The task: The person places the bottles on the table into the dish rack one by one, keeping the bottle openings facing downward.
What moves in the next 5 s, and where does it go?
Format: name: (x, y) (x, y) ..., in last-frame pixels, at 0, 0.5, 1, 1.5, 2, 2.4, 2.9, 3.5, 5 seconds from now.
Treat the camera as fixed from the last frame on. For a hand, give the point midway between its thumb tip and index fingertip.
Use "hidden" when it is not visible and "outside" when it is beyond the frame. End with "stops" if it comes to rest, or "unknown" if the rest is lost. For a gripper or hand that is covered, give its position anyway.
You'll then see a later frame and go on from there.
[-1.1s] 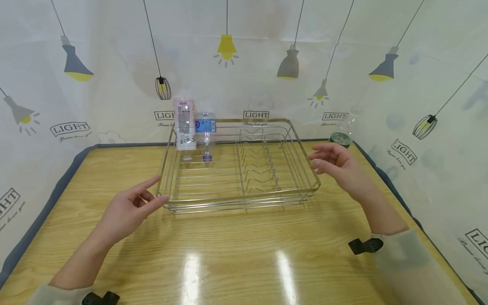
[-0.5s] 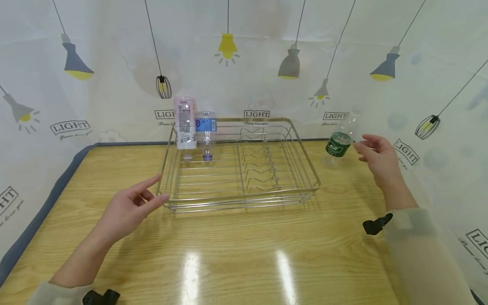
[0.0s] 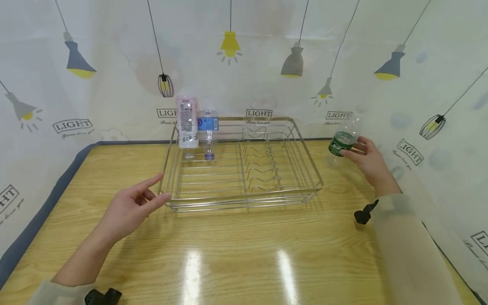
clear plastic bottle with green label: (345, 137) (345, 136) (348, 127) (349, 116) (313, 136) (273, 161) (248, 181) (239, 176) (253, 185)
left hand: (171, 183) (170, 183) (170, 183) (171, 181) (178, 179) (217, 175) (244, 171) (226, 166) (228, 180)
right hand: (345, 142) (338, 144) (339, 138) (338, 131) (308, 148) (275, 172) (255, 193) (266, 179) (276, 160)

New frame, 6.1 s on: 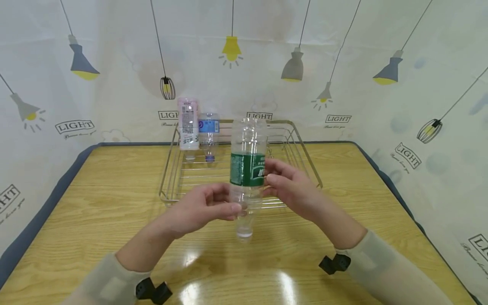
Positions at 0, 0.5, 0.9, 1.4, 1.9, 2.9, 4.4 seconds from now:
clear plastic bottle with green label: (247, 175) (247, 176) (249, 170) (258, 162) (264, 150) (248, 110) (229, 122)
left hand: (243, 199) (243, 199) (232, 191) (197, 183) (174, 181) stops
right hand: (259, 170) (251, 174) (255, 169) (263, 160) (267, 148) (250, 113) (233, 122)

